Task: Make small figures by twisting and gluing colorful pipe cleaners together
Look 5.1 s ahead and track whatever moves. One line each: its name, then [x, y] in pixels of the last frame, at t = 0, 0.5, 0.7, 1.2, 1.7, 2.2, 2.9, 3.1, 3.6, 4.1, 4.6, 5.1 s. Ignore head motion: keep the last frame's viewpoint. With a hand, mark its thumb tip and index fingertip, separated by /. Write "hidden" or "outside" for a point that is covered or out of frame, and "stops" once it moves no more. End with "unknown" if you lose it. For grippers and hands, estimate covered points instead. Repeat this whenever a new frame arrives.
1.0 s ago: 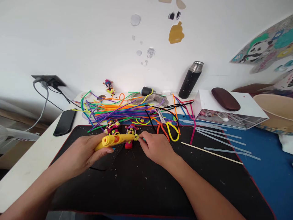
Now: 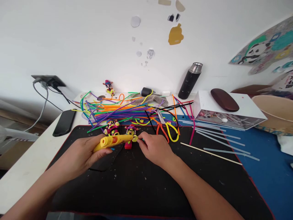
yellow hot glue gun: [111, 141] [76, 132] [72, 139] [72, 149] [69, 153] stops
red and yellow pipe cleaner figure with blue cuffs: [130, 138] [130, 138] [130, 138] [130, 138] [130, 138] [130, 138] [129, 136] [129, 131] [130, 134] stops
small yellow pipe cleaner piece: [135, 139] [135, 137] [134, 138] [136, 134] [140, 129] [139, 131] [136, 134] [137, 133] [136, 133] [135, 135] [134, 137] [134, 137]
left hand: [109, 148]/[106, 148] [81, 140]/[85, 145] [73, 144]/[71, 161] [72, 153]/[67, 162] [121, 127]/[123, 123] [133, 129]/[136, 125] [131, 130]/[129, 126] [127, 124]/[126, 121] [127, 128]/[125, 123] [128, 129]/[125, 125] [132, 136]/[130, 129] [134, 137]/[130, 129]
right hand: [139, 140]/[140, 140] [139, 139]/[139, 140] [138, 139]/[139, 141] [139, 135]/[141, 139] [141, 130]/[145, 134] [141, 132]/[143, 135] [138, 136]/[140, 139] [139, 134]/[141, 138] [138, 135]/[140, 139] [137, 138]/[140, 142] [137, 140]/[139, 144] [136, 141]/[136, 144]

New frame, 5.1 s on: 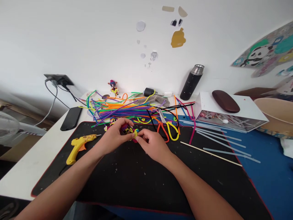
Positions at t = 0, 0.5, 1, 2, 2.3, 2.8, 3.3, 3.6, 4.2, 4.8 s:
small yellow pipe cleaner piece: [136, 134] [136, 134] [135, 134] [134, 137] [134, 138] [134, 138] [133, 136] [132, 135] [132, 137] [128, 133]
left hand: [135, 133]/[132, 126] [135, 133]/[132, 126] [135, 132]/[131, 125] [135, 132]/[133, 125] [136, 132]/[134, 126] [136, 131]/[135, 124] [134, 129]/[135, 121] [133, 128]/[133, 121] [134, 129]/[134, 122] [128, 125]/[129, 118]
right hand: [137, 138]/[137, 140] [138, 134]/[140, 140] [138, 133]/[139, 134] [134, 137]/[136, 138] [134, 137]/[136, 138] [134, 136]/[136, 137] [133, 137]/[135, 137] [132, 138]/[134, 137] [132, 136]/[135, 138] [130, 140]/[132, 140]

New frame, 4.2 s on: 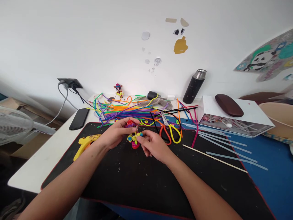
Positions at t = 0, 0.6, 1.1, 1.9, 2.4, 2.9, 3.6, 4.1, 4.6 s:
red and yellow pipe cleaner figure with blue cuffs: [134, 135] [130, 132] [131, 128] [134, 127] [136, 131] [122, 92] [126, 92] stops
small yellow pipe cleaner piece: [136, 138] [132, 134] [132, 129] [136, 129] [136, 134] hidden hidden hidden hidden
left hand: [138, 130]/[138, 123] [132, 126]/[133, 119] [133, 123]/[133, 113] [137, 120]/[137, 117] [139, 124]/[140, 121] [124, 90]/[123, 86] [127, 90]/[128, 88] [126, 90]/[128, 87] [125, 88]/[127, 85]
right hand: [136, 136]/[138, 139] [133, 140]/[135, 141] [136, 136]/[136, 136] [136, 137]/[138, 137] [139, 133]/[140, 135] [137, 136]/[138, 138] [134, 144]/[134, 143] [135, 144]/[135, 148] [136, 144]/[134, 147]

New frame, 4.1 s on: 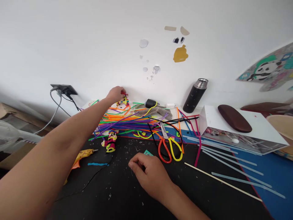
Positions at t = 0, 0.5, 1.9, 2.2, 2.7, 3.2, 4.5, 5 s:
red and yellow pipe cleaner figure with blue cuffs: [124, 99] [124, 98] [130, 101] [131, 101] [134, 102] [128, 98] [123, 99] [120, 99]
left hand: [123, 97]/[125, 94] [122, 95]/[124, 92] [131, 105]/[132, 101] [126, 100]/[128, 98] [135, 104]/[136, 100] [128, 97]/[126, 95] [121, 96]/[122, 94] [119, 95]/[120, 93]
right hand: [130, 165]/[130, 169] [131, 164]/[129, 167] [128, 170]/[129, 170] [128, 173]/[130, 172] [128, 176]/[131, 174] [127, 177]/[131, 175] stops

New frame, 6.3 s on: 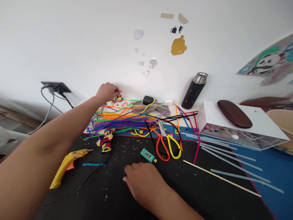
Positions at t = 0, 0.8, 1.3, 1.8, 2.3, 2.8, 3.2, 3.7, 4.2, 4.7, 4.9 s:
red and yellow pipe cleaner figure with blue cuffs: [118, 96] [102, 104] [92, 154] [101, 154] [111, 152] [133, 142] [137, 143] [139, 151] [137, 150] [132, 146] [134, 147]
small yellow pipe cleaner piece: hidden [105, 108] [93, 159] [100, 157] [110, 155] [133, 144] [137, 146] [139, 153] [137, 151] [132, 148] [134, 148]
left hand: [117, 93]/[118, 91] [93, 99]/[95, 95] [83, 145]/[88, 139] [91, 142]/[98, 137] [101, 140]/[107, 136] [126, 132]/[127, 129] [131, 134]/[132, 131] [131, 142]/[134, 136] [128, 140]/[131, 135] [124, 137]/[127, 133] [126, 138]/[128, 135]
right hand: [124, 180]/[128, 177] [156, 139]/[158, 151] [140, 147]/[147, 166] [132, 155]/[128, 156] [131, 157]/[134, 176] [147, 141]/[146, 142] [151, 139]/[148, 139] [145, 142]/[146, 144] [141, 147]/[146, 150] [149, 140]/[155, 158] [147, 141]/[152, 156]

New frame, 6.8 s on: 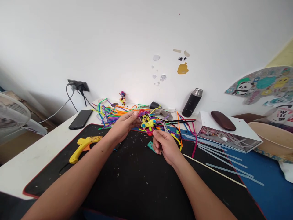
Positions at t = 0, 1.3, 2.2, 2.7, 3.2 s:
red and yellow pipe cleaner figure with blue cuffs: [147, 123] [146, 129] [146, 131] [142, 125] [142, 125]
small yellow pipe cleaner piece: [149, 125] [146, 131] [147, 133] [143, 127] [143, 127]
left hand: [139, 112]/[140, 117] [146, 118]/[147, 123] [148, 120]/[147, 124] [144, 118]/[139, 119] [145, 120]/[142, 119]
right hand: [153, 130]/[155, 140] [158, 127]/[153, 132] [154, 129]/[153, 137] [169, 120]/[162, 128] [165, 122]/[159, 130]

